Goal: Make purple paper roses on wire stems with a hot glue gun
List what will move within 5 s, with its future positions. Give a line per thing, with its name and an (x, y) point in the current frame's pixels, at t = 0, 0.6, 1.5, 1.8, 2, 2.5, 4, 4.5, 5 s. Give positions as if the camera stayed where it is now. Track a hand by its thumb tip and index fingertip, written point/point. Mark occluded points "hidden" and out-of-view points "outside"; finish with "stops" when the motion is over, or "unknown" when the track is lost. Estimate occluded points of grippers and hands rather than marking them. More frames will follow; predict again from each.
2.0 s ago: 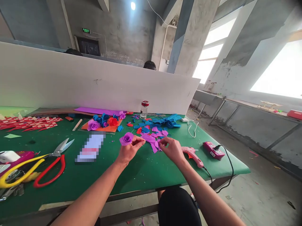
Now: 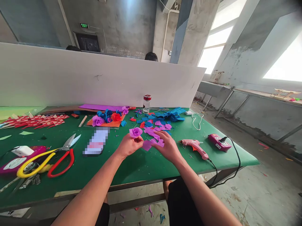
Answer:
purple paper rose on wire stem: (135, 132) (139, 135) (143, 135) (144, 134) (145, 134) stops
purple paper petal: (147, 145) (149, 150) (145, 155) stops
pink hot glue gun: (194, 146) (194, 146) (194, 146) (193, 144) (194, 145) (173, 147) (147, 152) (147, 151) hidden
left hand: (132, 142)/(132, 144) (137, 146)/(136, 147) (133, 151)/(132, 153) (132, 151)/(131, 153) (131, 152)/(131, 153) (130, 153)/(131, 153) stops
right hand: (144, 142)/(143, 133) (138, 150)/(139, 150) (188, 146)/(190, 151) (187, 146)/(188, 149) (189, 145)/(189, 150) (168, 153)/(169, 156) (147, 159)/(145, 158) (146, 158)/(144, 159) unknown

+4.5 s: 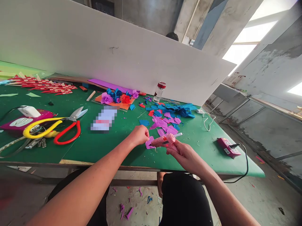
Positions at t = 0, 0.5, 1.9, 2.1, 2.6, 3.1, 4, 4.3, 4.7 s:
purple paper petal: (150, 143) (150, 143) (150, 143) (150, 143) (151, 143) (151, 143) (151, 143) (151, 142) (160, 137)
pink hot glue gun: (166, 141) hidden (168, 141) (168, 140) (170, 141) (173, 140) (173, 140) (176, 140) (194, 139)
left hand: (135, 139)/(138, 140) (134, 139)/(138, 140) (135, 139)/(138, 140) (135, 139)/(138, 140) (136, 139)/(138, 140) (136, 139)/(138, 140) (136, 139)/(138, 139) (137, 138)/(138, 139) (147, 135)/(141, 132)

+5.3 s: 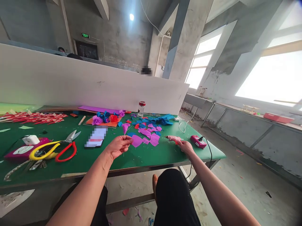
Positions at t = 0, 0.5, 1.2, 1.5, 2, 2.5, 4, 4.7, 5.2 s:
purple paper rose on wire stem: (126, 127) (122, 125) (111, 121) (117, 121) (132, 129) (131, 123) (127, 128) (133, 130) (133, 130)
purple paper petal: (136, 141) (133, 139) (125, 134) (128, 136) (135, 146) (147, 130) (141, 127) stops
pink hot glue gun: (168, 139) (174, 142) stops
left hand: (124, 140)/(120, 139) (120, 137)/(117, 137) (112, 131)/(109, 132) (116, 133)/(113, 134) (125, 143)/(123, 143) (119, 129)/(121, 131) (119, 134)/(121, 135) (123, 136)/(125, 138) (124, 136)/(125, 139)

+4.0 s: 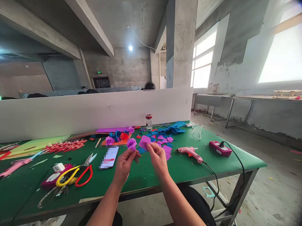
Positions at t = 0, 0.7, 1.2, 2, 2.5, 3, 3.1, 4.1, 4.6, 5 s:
purple paper rose on wire stem: (132, 144) (138, 145) (139, 145) (140, 145) (140, 145) (141, 145) (141, 145) (142, 146) (142, 144) (140, 144)
left hand: (125, 152)/(128, 153) (129, 154)/(132, 155) (130, 153)/(132, 156) (131, 153)/(133, 155) (130, 153)/(133, 153) (130, 153)/(133, 154) (131, 154)/(133, 155) (132, 154)/(134, 157) (132, 153)/(135, 156) (132, 154)/(135, 155)
right hand: (138, 142)/(137, 152) (136, 144)/(132, 150) (135, 144)/(131, 152) (136, 144)/(132, 151) (135, 145)/(131, 151) (135, 144)/(131, 151) (136, 144)/(132, 151) (136, 144)/(132, 151) (133, 152)/(132, 147) (131, 151)/(131, 148)

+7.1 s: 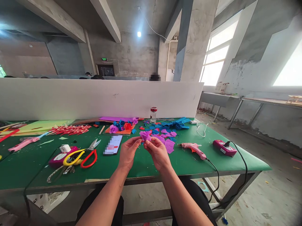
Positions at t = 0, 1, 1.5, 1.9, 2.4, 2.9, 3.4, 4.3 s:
right hand: (136, 141)/(137, 139) (134, 143)/(136, 140) (136, 140)/(135, 138) (137, 140)/(134, 139) (136, 140)/(135, 139) (131, 143)/(134, 141) (131, 144)/(132, 144) (194, 143)/(193, 147)

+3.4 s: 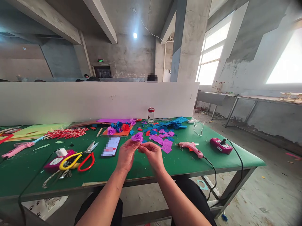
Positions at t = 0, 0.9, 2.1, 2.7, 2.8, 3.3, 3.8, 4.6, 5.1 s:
pink hot glue gun: (191, 148) (191, 148) (168, 137) (166, 137) (164, 139) (158, 141) stops
right hand: (128, 145)/(129, 146) (191, 142)/(190, 146) (164, 139)/(160, 142) (158, 141)/(157, 142) (155, 144)/(155, 142) (150, 149)/(150, 148) (149, 149)/(150, 148) (150, 148)/(150, 146) (150, 148)/(149, 144)

